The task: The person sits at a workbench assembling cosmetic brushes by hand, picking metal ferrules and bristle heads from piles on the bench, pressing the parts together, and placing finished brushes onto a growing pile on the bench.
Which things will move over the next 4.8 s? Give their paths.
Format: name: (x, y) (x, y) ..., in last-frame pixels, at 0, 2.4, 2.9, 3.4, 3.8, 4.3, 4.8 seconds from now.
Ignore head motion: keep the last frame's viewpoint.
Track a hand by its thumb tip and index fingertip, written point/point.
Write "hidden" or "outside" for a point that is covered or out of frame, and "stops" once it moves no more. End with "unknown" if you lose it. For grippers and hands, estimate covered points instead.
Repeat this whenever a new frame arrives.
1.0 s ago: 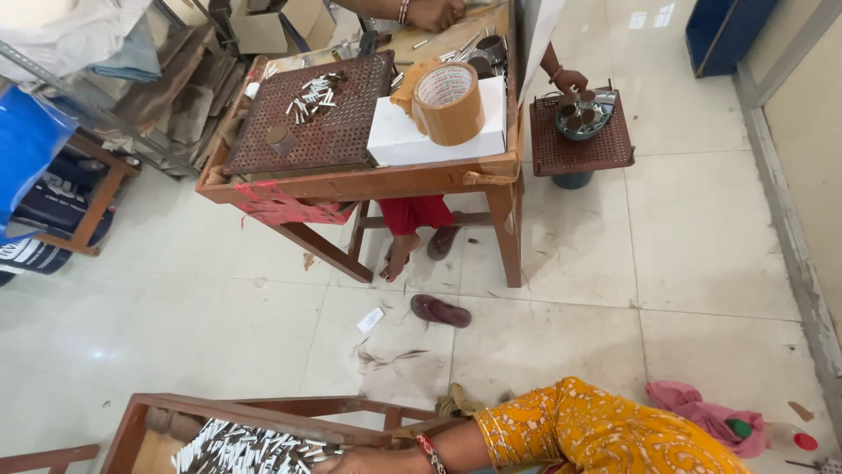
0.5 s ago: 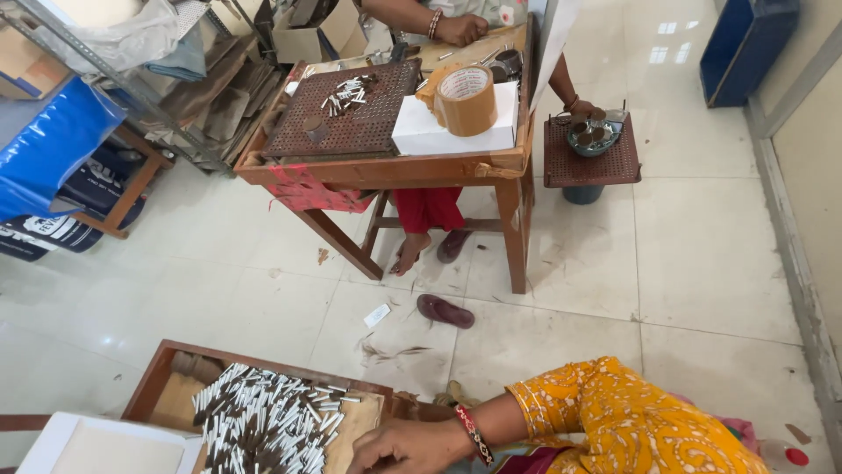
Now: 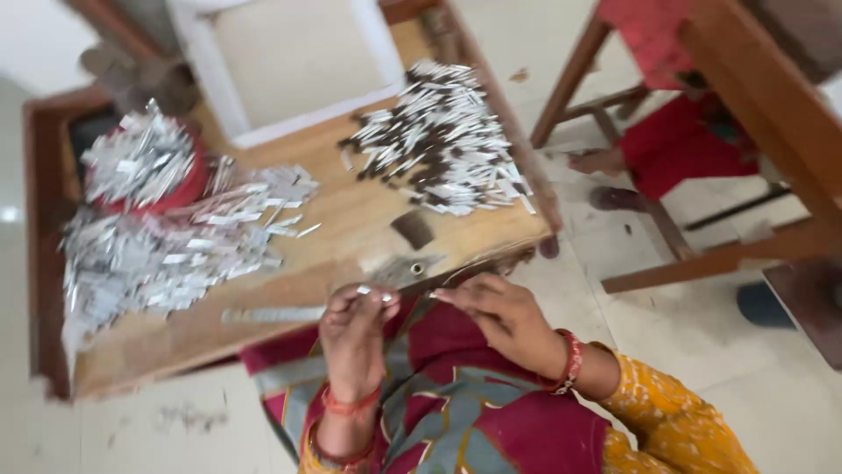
small steel ruler: (276, 315) (276, 315) (276, 315) (275, 368) (273, 366) (278, 357) (272, 351)
flat bundle of brown bristles: (413, 229) (413, 229) (413, 229) (413, 229) (413, 229) (413, 229) (405, 248)
silver ferrule with brown bristles: (376, 295) hidden (389, 344) (359, 346) (359, 345) (434, 211) hidden
right hand: (476, 315)/(440, 297) (437, 324)/(431, 310) (405, 343)/(399, 335) (381, 348)/(363, 343) (379, 349)/(363, 345) (428, 222)/(419, 209) (464, 266)/(435, 260)

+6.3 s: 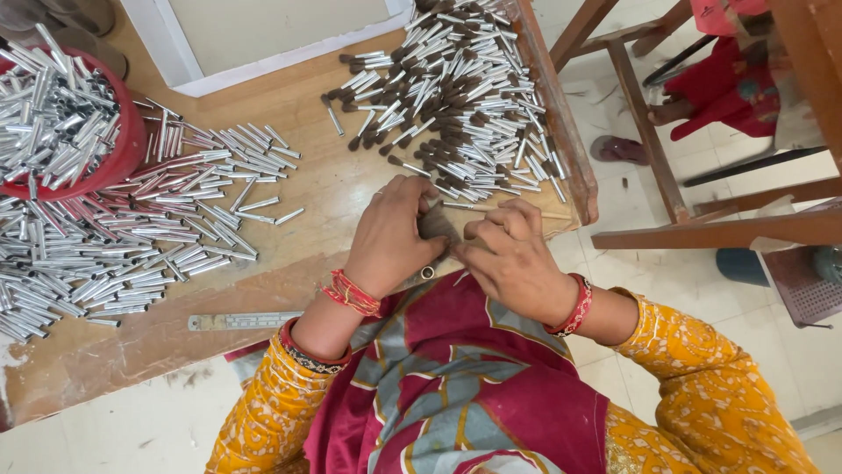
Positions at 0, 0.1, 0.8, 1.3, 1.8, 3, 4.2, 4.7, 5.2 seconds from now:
flat bundle of brown bristles: (435, 225) (437, 226) (423, 212) stops
small brass shaping cup: (428, 273) (428, 273) (428, 273) (428, 273) (428, 273) (432, 268) (437, 264) (440, 257) (432, 268)
small tuft of brown bristles: hidden hidden (452, 262) (445, 298) (450, 314) (433, 269) hidden hidden hidden
left hand: (440, 241)/(431, 194) (442, 238)/(430, 195) (388, 259)/(360, 228) (433, 312)/(428, 292) (440, 311)/(443, 313) (423, 280)/(422, 266) (348, 250)/(343, 242) (293, 215)/(283, 209) (423, 293)/(400, 277)
right hand: (466, 264)/(457, 251) (466, 262)/(457, 250) (472, 276)/(453, 258) (468, 308)/(457, 293) (456, 325)/(445, 299) (451, 278)/(437, 260) (439, 274)/(439, 256) (443, 269)/(439, 251) (435, 274)/(424, 255)

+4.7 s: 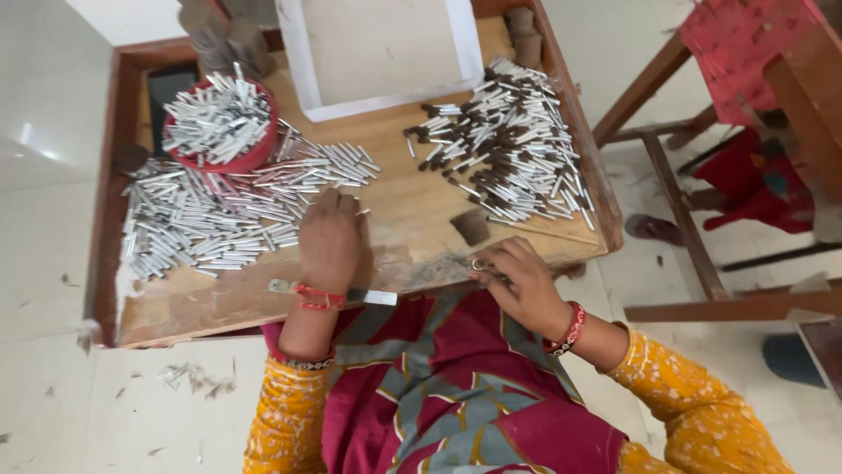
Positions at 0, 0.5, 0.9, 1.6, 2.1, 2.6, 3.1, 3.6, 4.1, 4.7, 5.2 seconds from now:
small brass shaping cup: (476, 265) (469, 274) (464, 271) (461, 271) stops
small tuft of brown bristles: hidden hidden hidden hidden hidden hidden (465, 297) (472, 307) (476, 320) (474, 313) (480, 307)
left hand: (361, 219)/(355, 213) (459, 289)/(441, 273) (469, 285)/(450, 267) (469, 280)/(451, 263) (456, 281)/(448, 267) (458, 282)/(449, 270) (452, 301)/(471, 305) (459, 313)/(464, 316) (461, 322)/(461, 323) (417, 289)/(418, 285) (402, 260)/(402, 237)
right hand: (478, 277)/(476, 261) (470, 282)/(463, 263) (475, 285)/(463, 262) (475, 286)/(461, 263) (468, 290)/(457, 258) (462, 276)/(459, 267) (482, 302)/(473, 294) (493, 304)/(484, 298) (481, 334)/(466, 305) (489, 320)/(475, 309) (496, 314)/(481, 303)

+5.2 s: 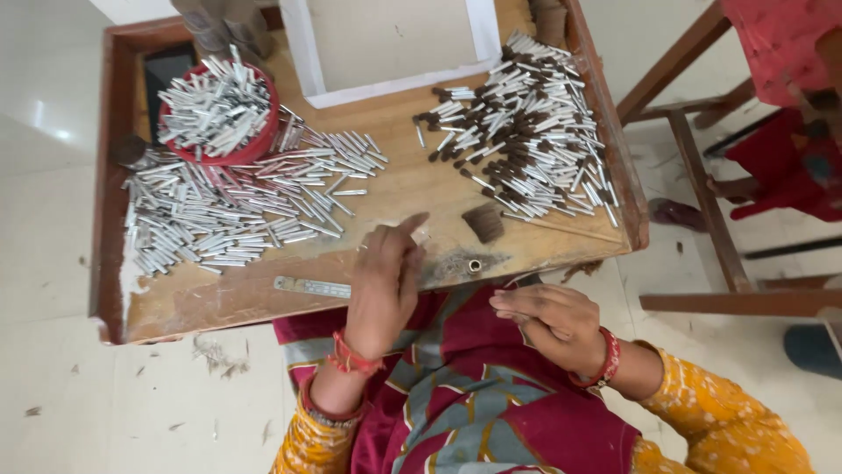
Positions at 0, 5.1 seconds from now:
left hand: (417, 255)/(417, 232) (466, 307)/(463, 301)
right hand: (517, 312)/(502, 301) (510, 350)/(504, 281)

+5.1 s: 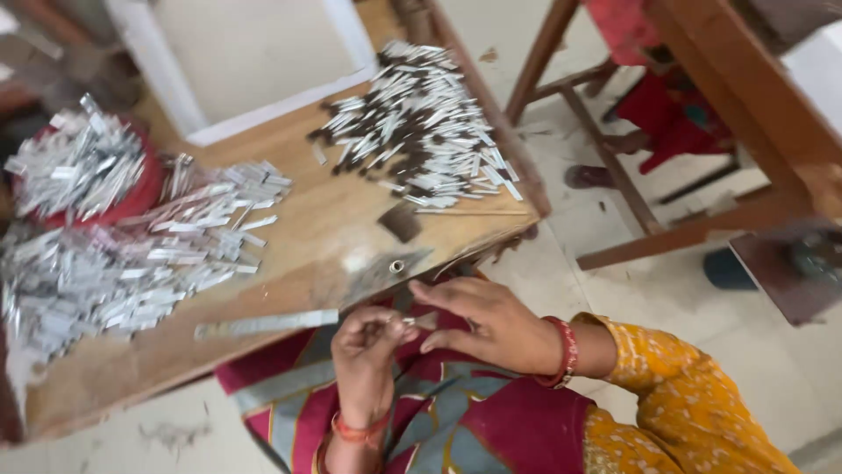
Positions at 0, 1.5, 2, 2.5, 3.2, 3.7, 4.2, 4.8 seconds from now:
thin wooden stick: (474, 212) (474, 212) (478, 201) (488, 232) (424, 301) (460, 245) (460, 216) (457, 210)
silver metal ferrule: (408, 321) (410, 323) (379, 318) (354, 314) (374, 299) (339, 298) (341, 301) (414, 321)
right hand: (433, 356)/(413, 290) (434, 335)/(424, 314) (474, 232)/(469, 207) (492, 257)/(474, 230) (462, 309)/(428, 295) (466, 257)/(459, 244) (461, 235)/(450, 213) (424, 317)/(415, 303)

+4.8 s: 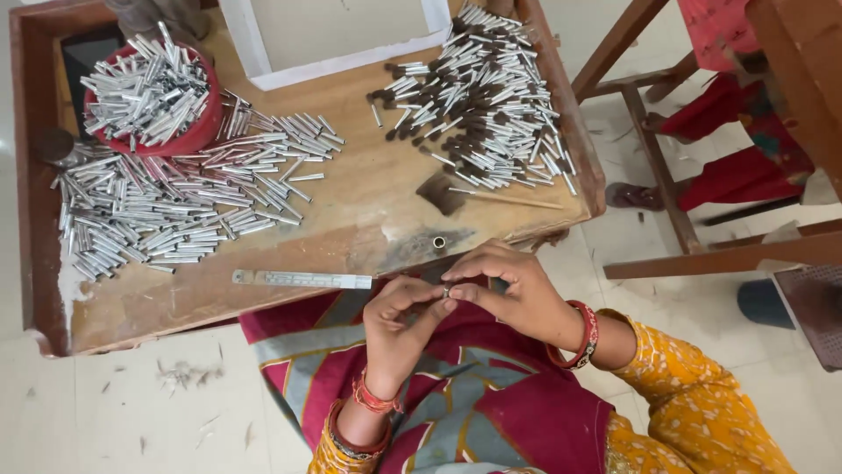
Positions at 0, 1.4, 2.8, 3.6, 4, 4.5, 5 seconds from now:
small steel ruler: (301, 279) hidden (310, 274) (308, 258) stops
thin wooden stick: (507, 198) (507, 198) (507, 198) (507, 198) (521, 183) (559, 152) (559, 152)
flat bundle of brown bristles: (441, 192) (441, 192) (441, 192) (441, 192) (463, 178) (456, 191) (460, 204)
silver metal ferrule: (446, 291) (431, 293) (395, 280) (545, 125) hidden hidden hidden
left hand: (448, 302)/(440, 292) (403, 361)/(406, 352) (357, 299)/(346, 274) (427, 216)/(420, 197) (462, 188)/(448, 161) (453, 194)/(450, 172) (455, 204)/(456, 183)
right hand: (458, 288)/(451, 273) (435, 299)/(431, 296) (416, 294)/(394, 283) (531, 133)/(530, 113) (521, 198)/(524, 182) (530, 194)/(520, 176) (500, 226)/(474, 211)

